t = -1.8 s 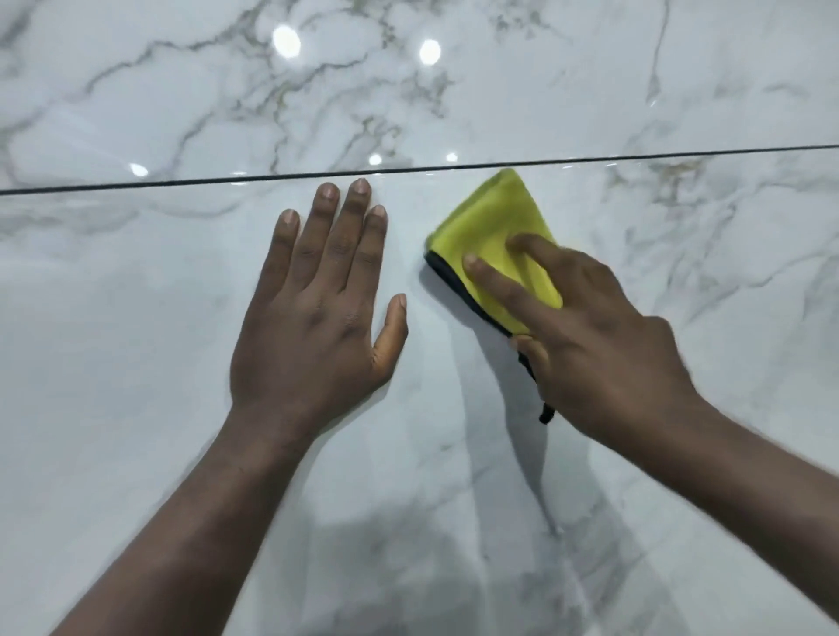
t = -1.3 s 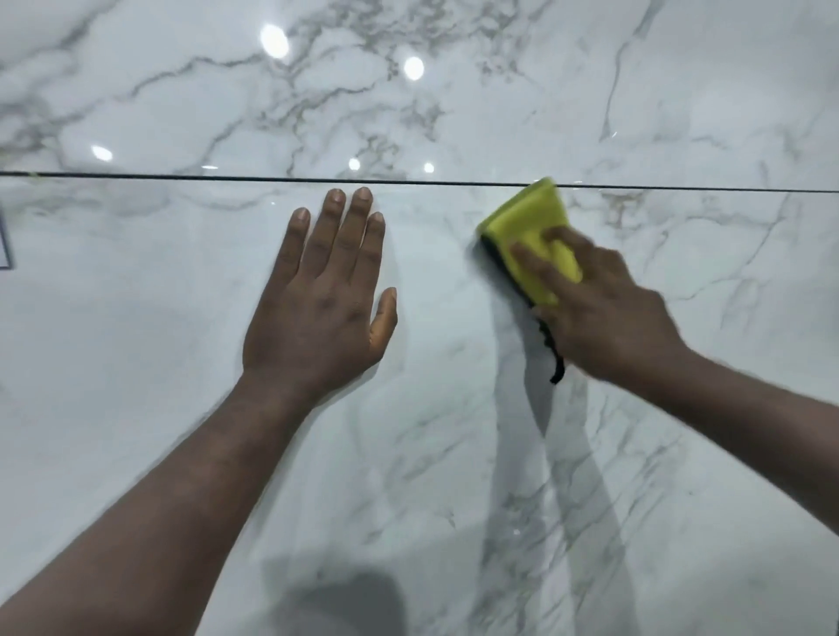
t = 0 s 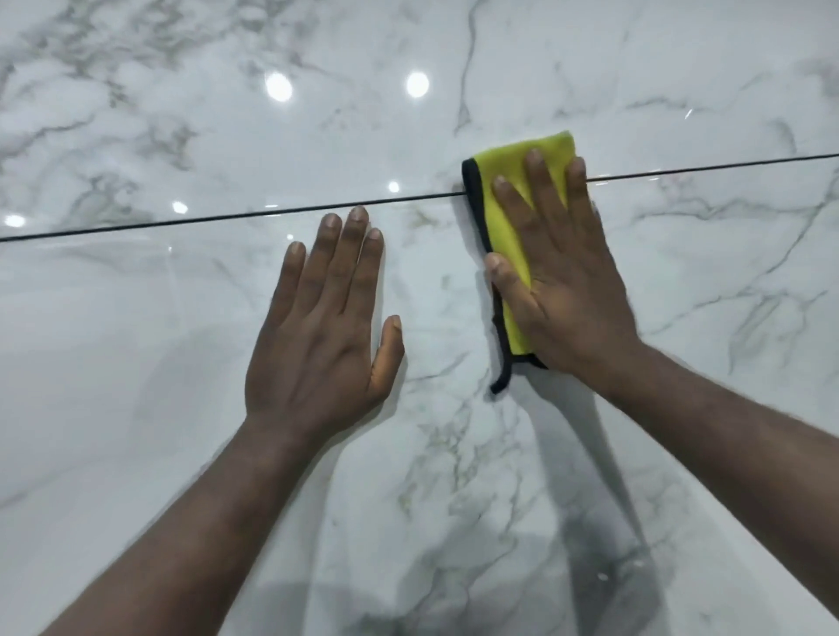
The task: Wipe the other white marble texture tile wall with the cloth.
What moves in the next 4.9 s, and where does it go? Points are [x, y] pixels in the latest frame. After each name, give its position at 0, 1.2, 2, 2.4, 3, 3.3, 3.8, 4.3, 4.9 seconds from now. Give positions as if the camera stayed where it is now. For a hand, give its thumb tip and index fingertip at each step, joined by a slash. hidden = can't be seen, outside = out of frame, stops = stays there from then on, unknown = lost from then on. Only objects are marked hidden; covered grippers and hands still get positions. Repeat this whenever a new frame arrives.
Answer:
yellow cloth with black trim: [524, 236] [533, 321] [644, 253] [641, 279] [719, 216] [679, 255] [769, 228] outside outside
left hand: [383, 313]/[355, 228] [405, 329]/[362, 237] [510, 275]/[486, 193] [511, 274]/[487, 194] [513, 270]/[488, 189] [515, 269]/[489, 186] [537, 266]/[510, 194] [727, 230]/[717, 154] [764, 240]/[756, 166]
right hand: [498, 254]/[512, 181] [517, 369]/[534, 307] [630, 302]/[651, 224] [641, 329]/[650, 253] [697, 251]/[704, 174] [696, 314]/[664, 251] [778, 270]/[763, 198] outside outside

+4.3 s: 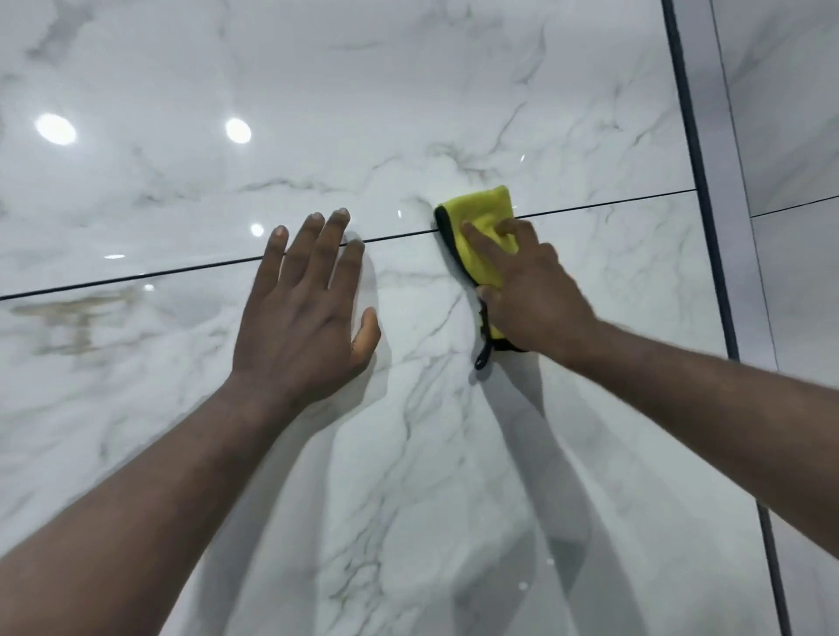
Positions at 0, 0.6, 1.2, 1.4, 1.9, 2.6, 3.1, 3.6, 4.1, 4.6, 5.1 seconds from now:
yellow cloth with black trim: [484, 256] [535, 288] [562, 265] [532, 290] [602, 238] [662, 260] [701, 229] [698, 228] [710, 273] [699, 320] [705, 327]
left hand: [361, 305]/[339, 233] [416, 306]/[393, 240] [417, 307]/[394, 241] [417, 307]/[397, 241] [517, 280]/[490, 223] [613, 265]/[595, 215] [614, 280]/[595, 227] stops
right hand: [490, 287]/[470, 221] [546, 329]/[523, 276] [555, 279]/[553, 219] [536, 332]/[519, 277] [610, 273]/[600, 220] [657, 295]/[655, 248] [693, 241]/[706, 197] [698, 246]/[702, 214] [697, 292]/[708, 261] [691, 339]/[705, 310] [688, 347]/[706, 297]

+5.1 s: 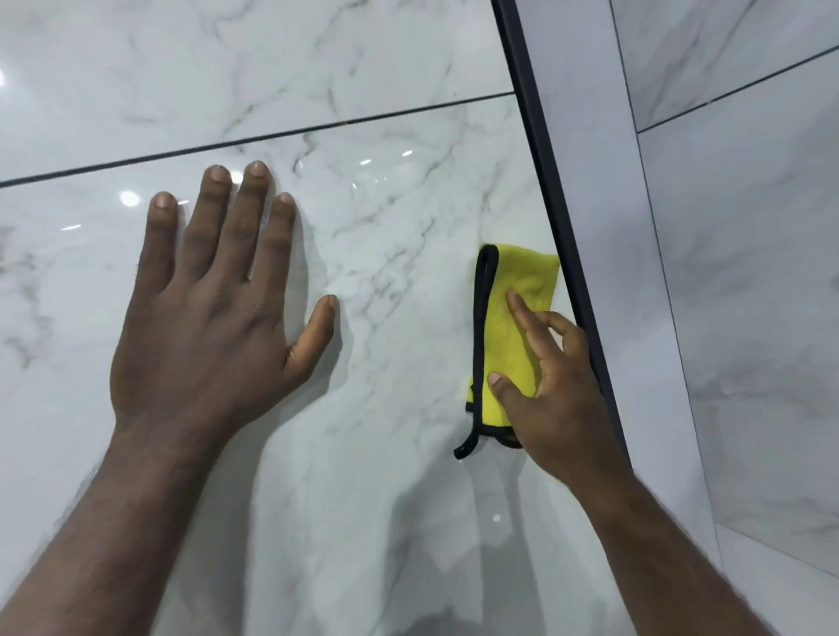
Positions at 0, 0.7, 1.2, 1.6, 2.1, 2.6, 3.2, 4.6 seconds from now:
yellow cloth with black trim: [513, 338] [450, 240] [442, 232] [470, 246] [482, 300] [528, 248] [390, 255] [294, 426]
left hand: [321, 289]/[262, 190] [318, 290]/[262, 191] [315, 292]/[261, 191] [314, 292]/[260, 189] [312, 293]/[261, 192] [315, 292]/[263, 194] [214, 356]/[184, 243] [51, 437]/[10, 313]
right hand: [493, 371]/[510, 287] [430, 254]/[455, 193] [429, 259]/[445, 202] [457, 269]/[467, 203] [470, 311]/[477, 253] [507, 247]/[530, 191] [367, 295]/[378, 225] [291, 431]/[264, 354]

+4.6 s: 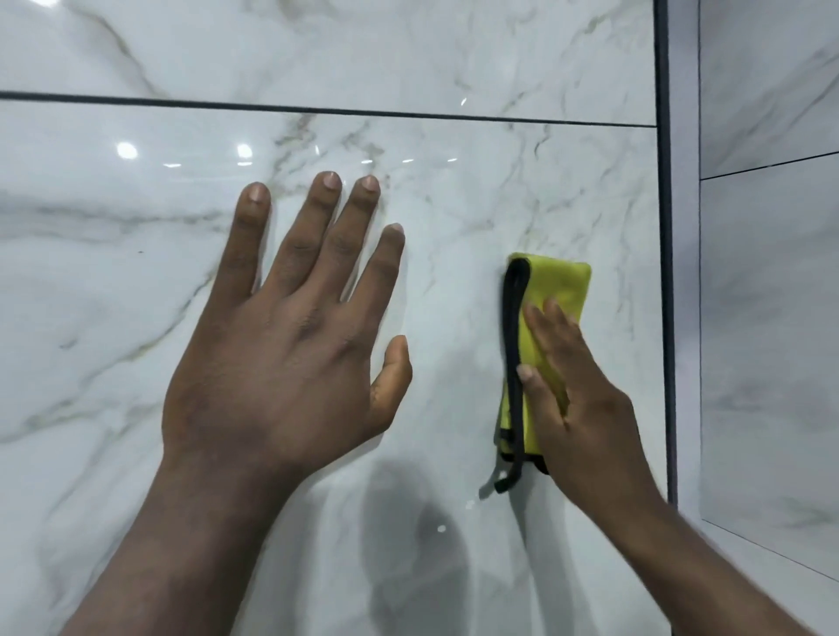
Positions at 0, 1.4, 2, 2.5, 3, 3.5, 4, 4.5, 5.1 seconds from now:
yellow cloth with black trim: [540, 354] [505, 400] [484, 357] [481, 348] [489, 343] [486, 370] [474, 374] [404, 410] [382, 409]
left hand: [387, 329]/[372, 220] [398, 344]/[386, 226] [384, 327]/[386, 224] [382, 322]/[378, 225] [382, 323]/[378, 228] [383, 324]/[380, 228] [383, 326]/[377, 230] [256, 368]/[260, 249] [109, 444]/[95, 290]
right hand: [524, 361]/[528, 292] [481, 445]/[517, 367] [463, 430]/[488, 356] [448, 417]/[479, 342] [450, 431]/[482, 345] [453, 456]/[480, 365] [441, 447]/[478, 364] [372, 454]/[398, 376] [346, 412]/[402, 335]

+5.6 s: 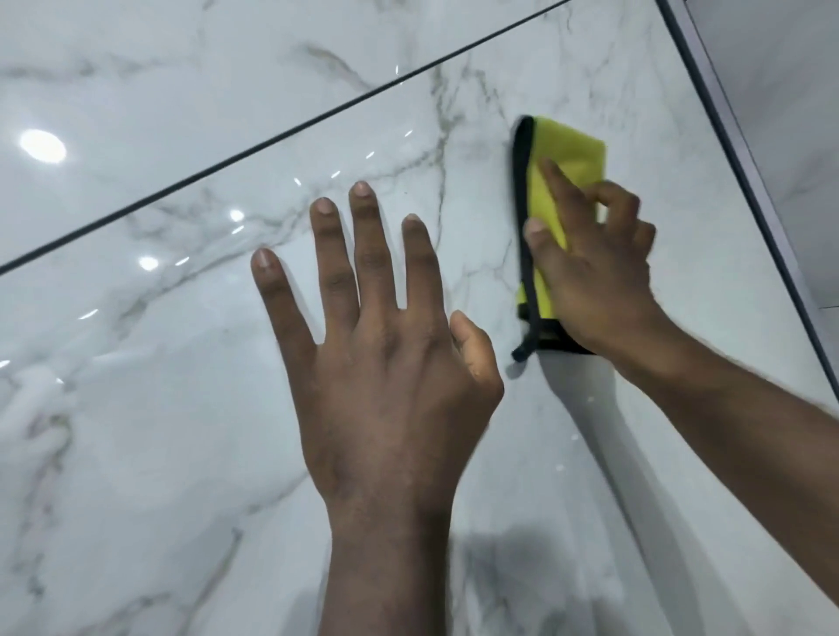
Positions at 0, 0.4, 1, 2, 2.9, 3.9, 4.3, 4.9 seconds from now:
yellow cloth with black trim: [557, 226] [577, 238] [517, 246] [469, 432] [390, 475] outside outside outside
left hand: [453, 315]/[404, 214] [456, 314]/[404, 212] [455, 317]/[404, 217] [304, 502]/[241, 380] [277, 558]/[195, 442] outside outside outside
right hand: [522, 229]/[535, 163] [537, 236]/[547, 174] [530, 298]/[519, 219] [482, 472]/[454, 380] [416, 569]/[370, 471] outside/[268, 619] outside outside

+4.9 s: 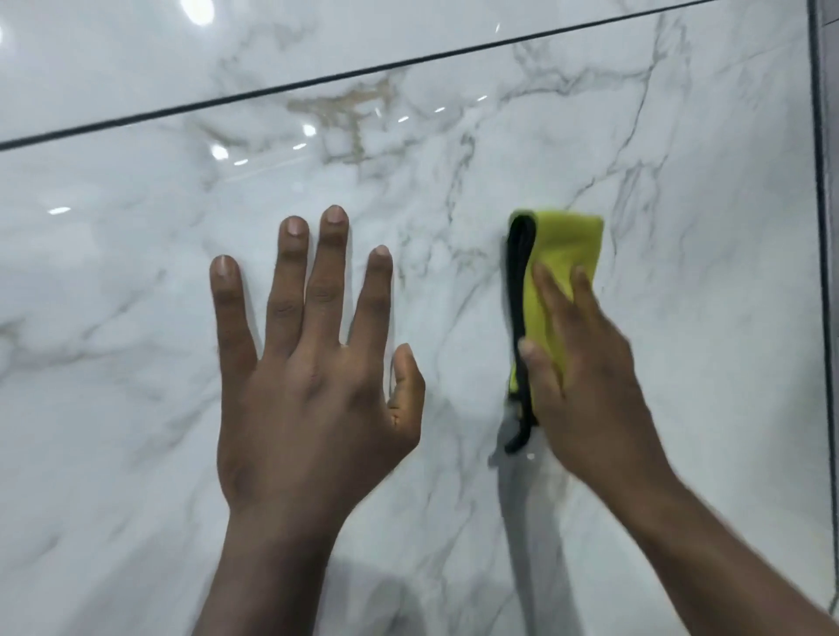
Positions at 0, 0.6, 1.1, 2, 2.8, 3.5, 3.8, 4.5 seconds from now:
yellow cloth with black trim: [551, 302] [548, 225] [463, 227] [201, 347] [319, 333] outside outside outside
left hand: [389, 342]/[361, 249] [381, 337]/[355, 251] [301, 400]/[262, 299] [17, 563]/outside [32, 554]/outside outside outside outside
right hand: [524, 344]/[538, 264] [509, 278]/[530, 193] [414, 305]/[430, 218] [190, 401]/[168, 285] [282, 375]/[290, 270] outside/[0, 585] outside outside

